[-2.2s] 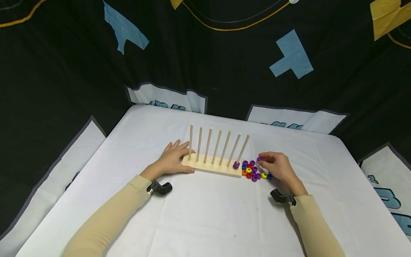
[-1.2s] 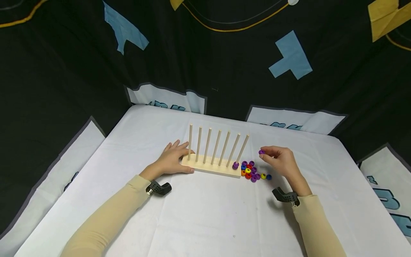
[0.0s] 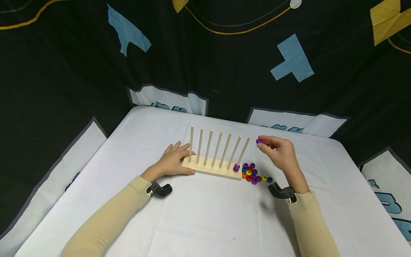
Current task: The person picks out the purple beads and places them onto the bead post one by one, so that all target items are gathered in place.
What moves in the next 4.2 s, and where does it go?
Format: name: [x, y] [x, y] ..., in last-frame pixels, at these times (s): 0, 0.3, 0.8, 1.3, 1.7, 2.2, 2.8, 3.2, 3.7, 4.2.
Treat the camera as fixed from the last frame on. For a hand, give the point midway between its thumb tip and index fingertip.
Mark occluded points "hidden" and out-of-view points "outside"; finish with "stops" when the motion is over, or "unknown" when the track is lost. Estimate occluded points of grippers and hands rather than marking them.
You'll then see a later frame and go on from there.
purple bead: [259, 141] [259, 138] [256, 133] [251, 134] [250, 135] [250, 138] [248, 139] [248, 141] [247, 142] [237, 165]
right hand: [253, 141] [253, 137] [250, 132] [246, 134] [245, 135] [244, 137] [242, 139] stops

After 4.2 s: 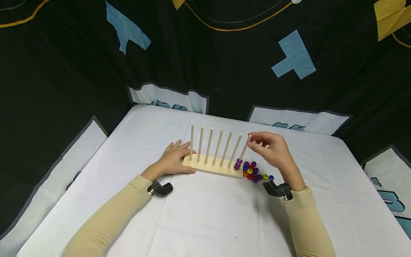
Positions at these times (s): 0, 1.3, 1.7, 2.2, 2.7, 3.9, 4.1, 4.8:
right hand: [243, 140] [248, 142] [254, 148] [254, 152] [251, 157] [248, 162] stops

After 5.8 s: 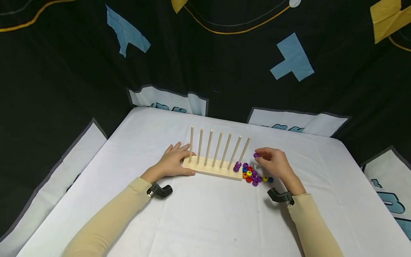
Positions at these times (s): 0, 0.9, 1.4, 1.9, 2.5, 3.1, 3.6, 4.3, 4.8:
purple bead: [256, 156] [259, 146] [259, 140] [255, 134] [252, 133] [252, 135] [250, 137] stops
right hand: [250, 155] [253, 146] [253, 140] [249, 134] [247, 133] [246, 134] [244, 137] stops

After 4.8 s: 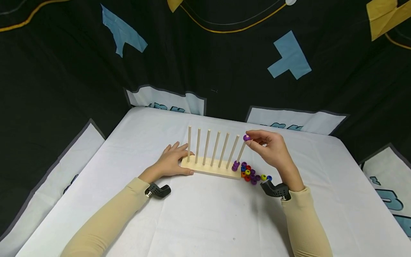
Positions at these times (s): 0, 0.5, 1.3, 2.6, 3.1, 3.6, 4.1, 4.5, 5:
purple bead: [247, 138] [245, 144] [237, 161] stops
right hand: [241, 138] [242, 138] [242, 139] [241, 156] [240, 159] [240, 160] [239, 162] stops

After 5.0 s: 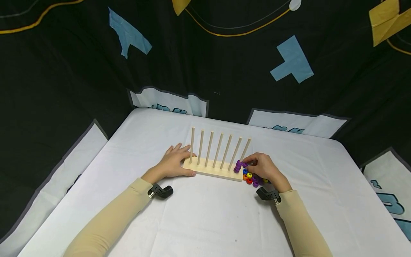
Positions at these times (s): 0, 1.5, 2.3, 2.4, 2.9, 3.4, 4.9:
purple bead: [245, 165] [254, 144] [256, 135] [256, 135] [252, 135] [250, 138] [240, 160]
right hand: [239, 165] [248, 144] [250, 134] [249, 133] [246, 135] [244, 137] [243, 141]

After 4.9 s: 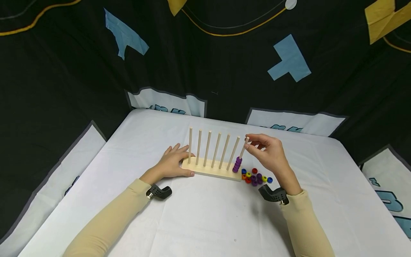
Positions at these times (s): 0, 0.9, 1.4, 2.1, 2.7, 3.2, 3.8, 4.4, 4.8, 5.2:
purple bead: [259, 176] [259, 176] [259, 176] [259, 175] [259, 174] [259, 170] [258, 166] [259, 162] [261, 157] [264, 151]
right hand: [241, 141] [251, 161] [254, 172] [253, 174] [253, 175] [252, 170] [252, 166] [253, 162] [255, 157] [256, 151]

